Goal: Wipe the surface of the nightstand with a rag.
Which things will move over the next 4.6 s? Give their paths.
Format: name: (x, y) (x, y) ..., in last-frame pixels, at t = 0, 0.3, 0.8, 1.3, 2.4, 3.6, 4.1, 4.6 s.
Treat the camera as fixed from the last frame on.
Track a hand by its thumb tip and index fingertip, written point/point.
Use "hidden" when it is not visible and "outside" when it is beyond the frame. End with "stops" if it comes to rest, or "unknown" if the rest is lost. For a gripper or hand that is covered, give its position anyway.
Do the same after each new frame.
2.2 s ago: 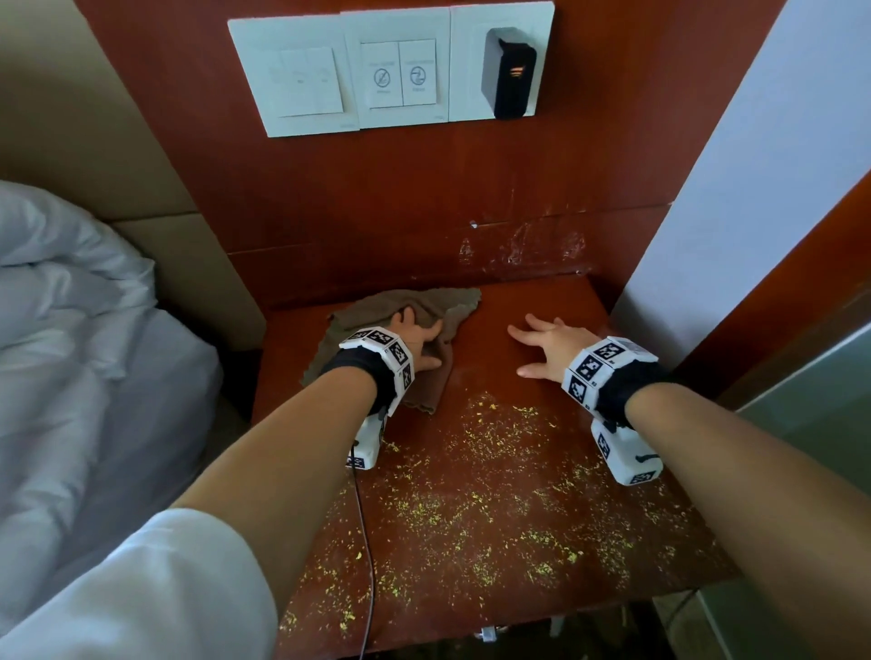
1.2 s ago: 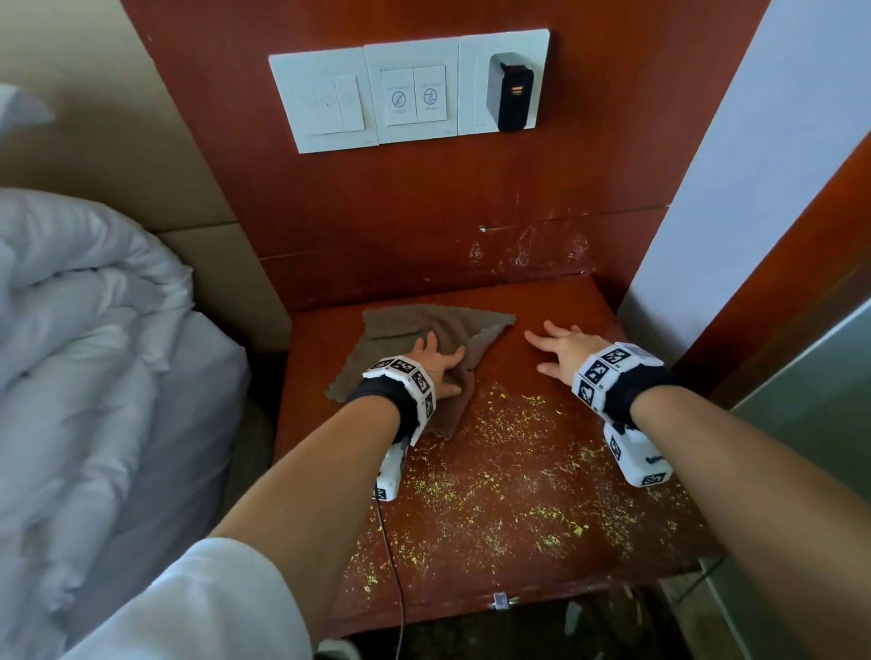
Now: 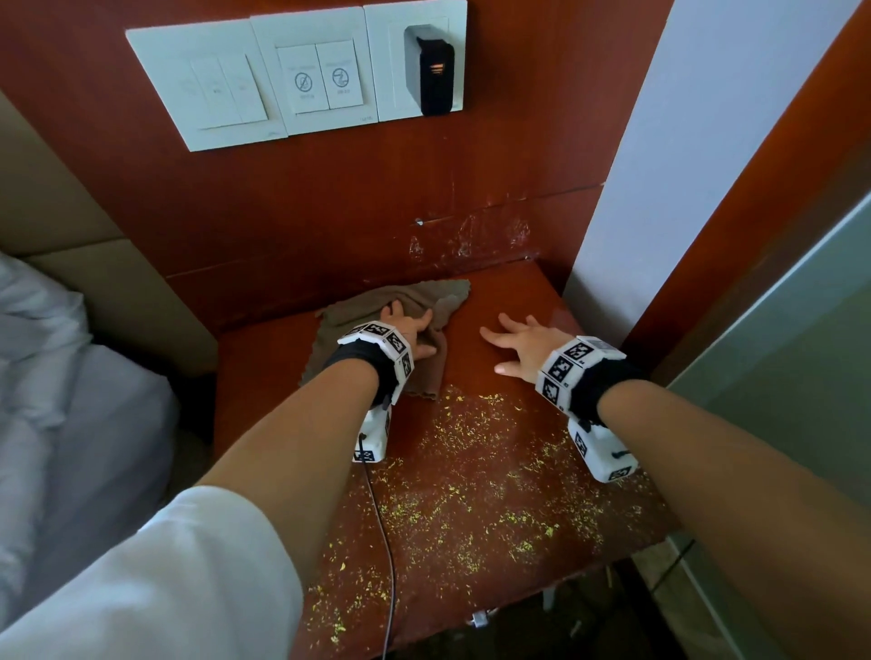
brown cleaning rag: (389, 324) (387, 338) (402, 359) (394, 339) (477, 331) (473, 312) (519, 335) (525, 333)
left hand: (433, 349)/(429, 308) (436, 368)/(437, 327) (348, 368)/(339, 324) (343, 399)/(305, 344) (370, 410)/(318, 352) (376, 409)/(324, 343) (405, 406)/(350, 342) (414, 401)/(360, 336)
right hand: (496, 366)/(480, 329) (496, 365)/(481, 327) (445, 375)/(441, 323) (400, 395)/(378, 349) (478, 400)/(464, 343) (464, 364)/(459, 316) (525, 399)/(513, 343) (526, 389)/(519, 336)

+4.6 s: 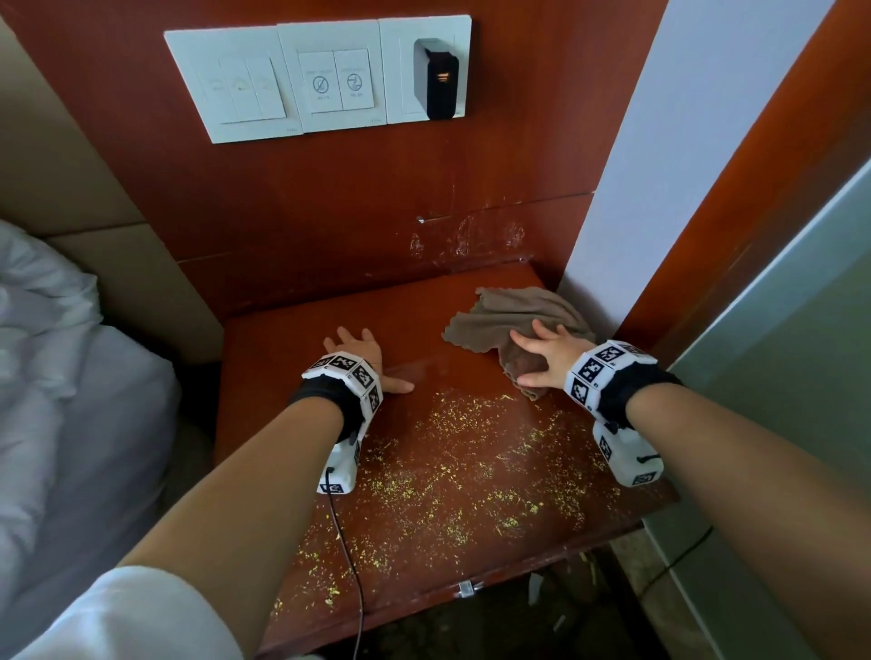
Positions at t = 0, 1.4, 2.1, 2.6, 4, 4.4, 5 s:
brown cleaning rag: (517, 328) (529, 341) (517, 326) (514, 321) (546, 355) (526, 329) (519, 328)
right hand: (516, 380)/(511, 331) (523, 413)/(516, 361) (503, 384)/(502, 334) (500, 377)/(499, 330) (543, 418)/(540, 366) (512, 381)/(516, 337) (474, 385)/(480, 337)

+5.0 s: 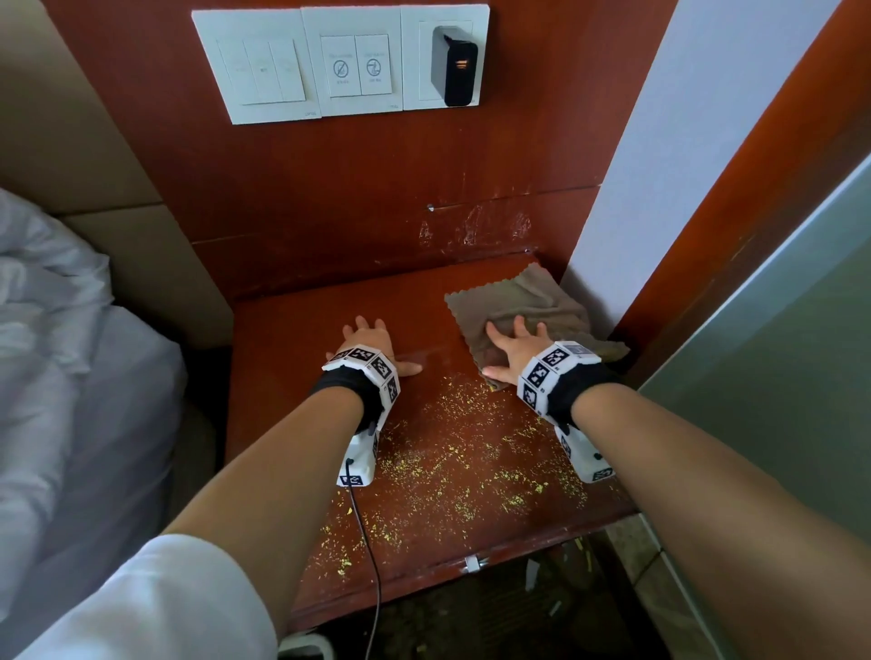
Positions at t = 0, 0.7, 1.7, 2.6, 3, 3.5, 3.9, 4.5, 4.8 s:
brown cleaning rag: (525, 316) (494, 325) (471, 295) (434, 321) (424, 341) (416, 334) (380, 362) (308, 379) (294, 365)
left hand: (417, 370)/(373, 319) (443, 353)/(411, 310) (470, 334)/(463, 295) (438, 376)/(429, 333) (434, 379)/(420, 344) (453, 363)/(470, 345) (410, 401)/(430, 378) (325, 418)/(345, 392) (311, 399)/(330, 372)
right hand: (480, 371)/(486, 325) (533, 371)/(538, 324) (518, 381)/(533, 323) (519, 379)/(530, 321) (518, 379)/(530, 321) (517, 374)/(527, 318) (517, 372)/(527, 319) (443, 364)/(447, 332) (436, 357)/(435, 324)

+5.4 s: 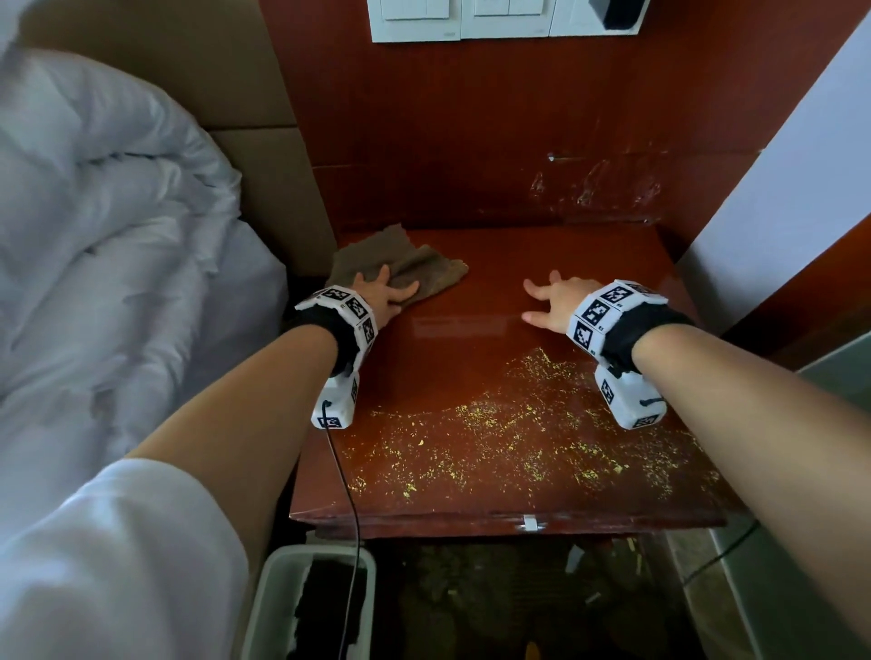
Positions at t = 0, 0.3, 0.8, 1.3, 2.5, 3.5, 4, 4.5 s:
brown cleaning rag: (395, 269) (385, 292) (366, 360) (357, 410) (369, 371) (383, 305) (371, 304) (466, 301)
left hand: (397, 305)/(416, 285) (391, 333)/(408, 309) (349, 410)/(381, 370) (345, 465)/(368, 412) (373, 413)/(392, 364) (386, 324)/(388, 285) (299, 358)/(294, 326) (377, 361)/(368, 316)
right hand: (524, 312)/(527, 276) (526, 321)/(530, 284) (494, 335)/(504, 300) (451, 378)/(457, 338) (469, 354)/(472, 316) (466, 343)/(466, 305) (367, 381)/(352, 328) (489, 365)/(478, 313)

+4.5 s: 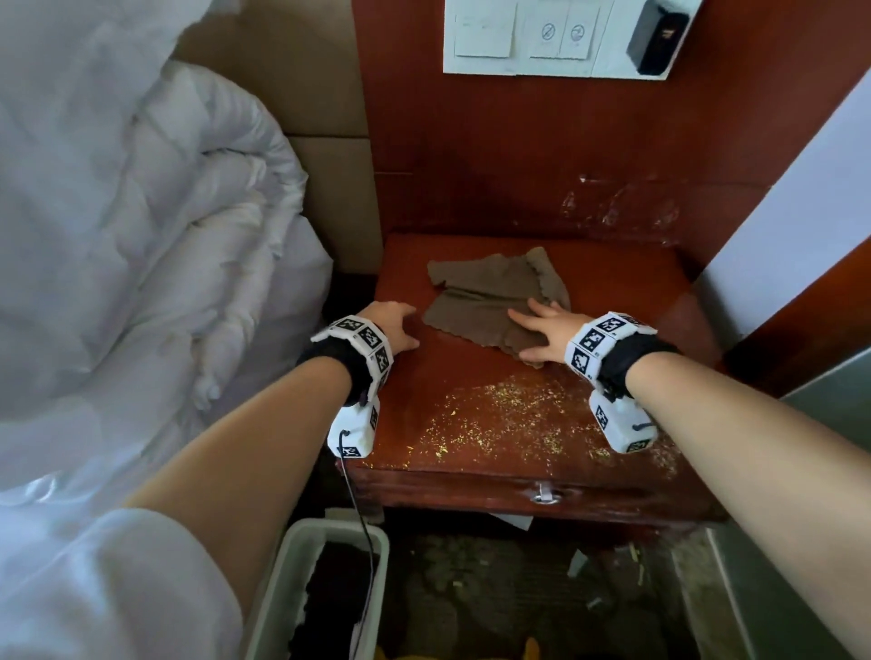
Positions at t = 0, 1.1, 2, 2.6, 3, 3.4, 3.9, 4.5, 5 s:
brown cleaning rag: (499, 297) (601, 279) (639, 312) (628, 292) (629, 301) (661, 332) (690, 381) (702, 420) (680, 380)
left hand: (419, 341)/(412, 303) (493, 340)/(485, 284) (490, 340)/(482, 286) (492, 336)/(484, 282) (492, 337)/(483, 283) (492, 338)/(482, 289) (484, 342)/(481, 307) (479, 348)/(480, 318) (476, 345)/(482, 316)
right hand: (516, 355)/(508, 310) (603, 319)/(607, 284) (637, 369)/(643, 324) (620, 324)/(632, 289) (617, 349)/(626, 308) (666, 397)/(675, 350) (698, 457)/(706, 408) (688, 442)/(689, 405) (657, 399)/(652, 356)

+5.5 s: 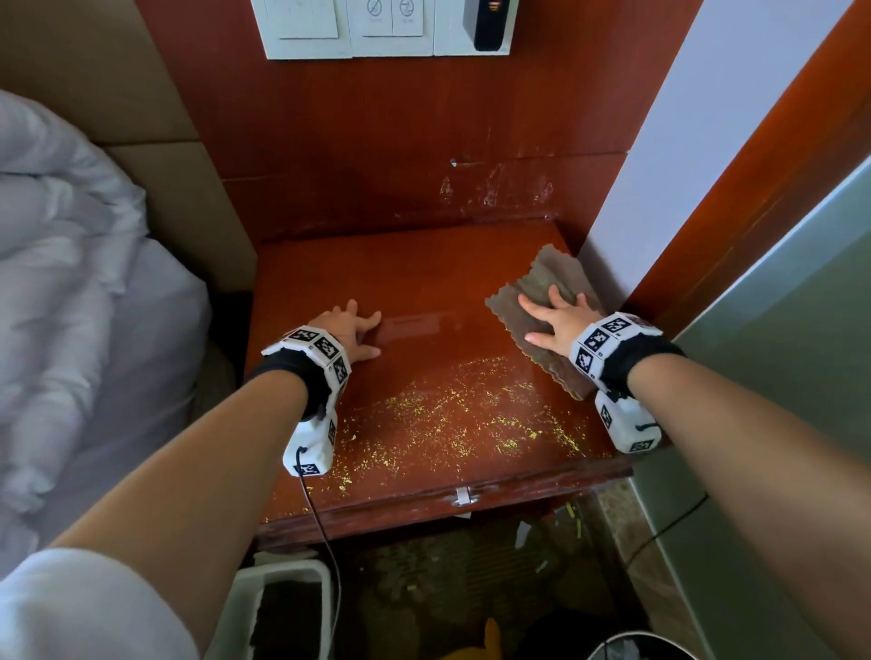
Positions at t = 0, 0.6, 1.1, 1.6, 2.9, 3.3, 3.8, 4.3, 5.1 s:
brown cleaning rag: (551, 316) (555, 347) (538, 331) (526, 317) (585, 438) (565, 416) (536, 346) (507, 308) (510, 332)
left hand: (377, 351)/(379, 309) (378, 351)/(380, 311) (378, 351)/(380, 310) (379, 351)/(382, 309) (358, 412)/(352, 375) (359, 395)/(354, 363) (354, 368)/(359, 328) (361, 363)/(365, 308) (366, 364)/(363, 311)
right hand: (525, 335)/(520, 299) (525, 390)/(510, 346) (502, 361)/(490, 320) (489, 349)/(481, 308) (550, 490)/(540, 433) (522, 433)/(517, 387) (485, 359)/(478, 320) (463, 319)/(460, 284) (465, 382)/(454, 339)

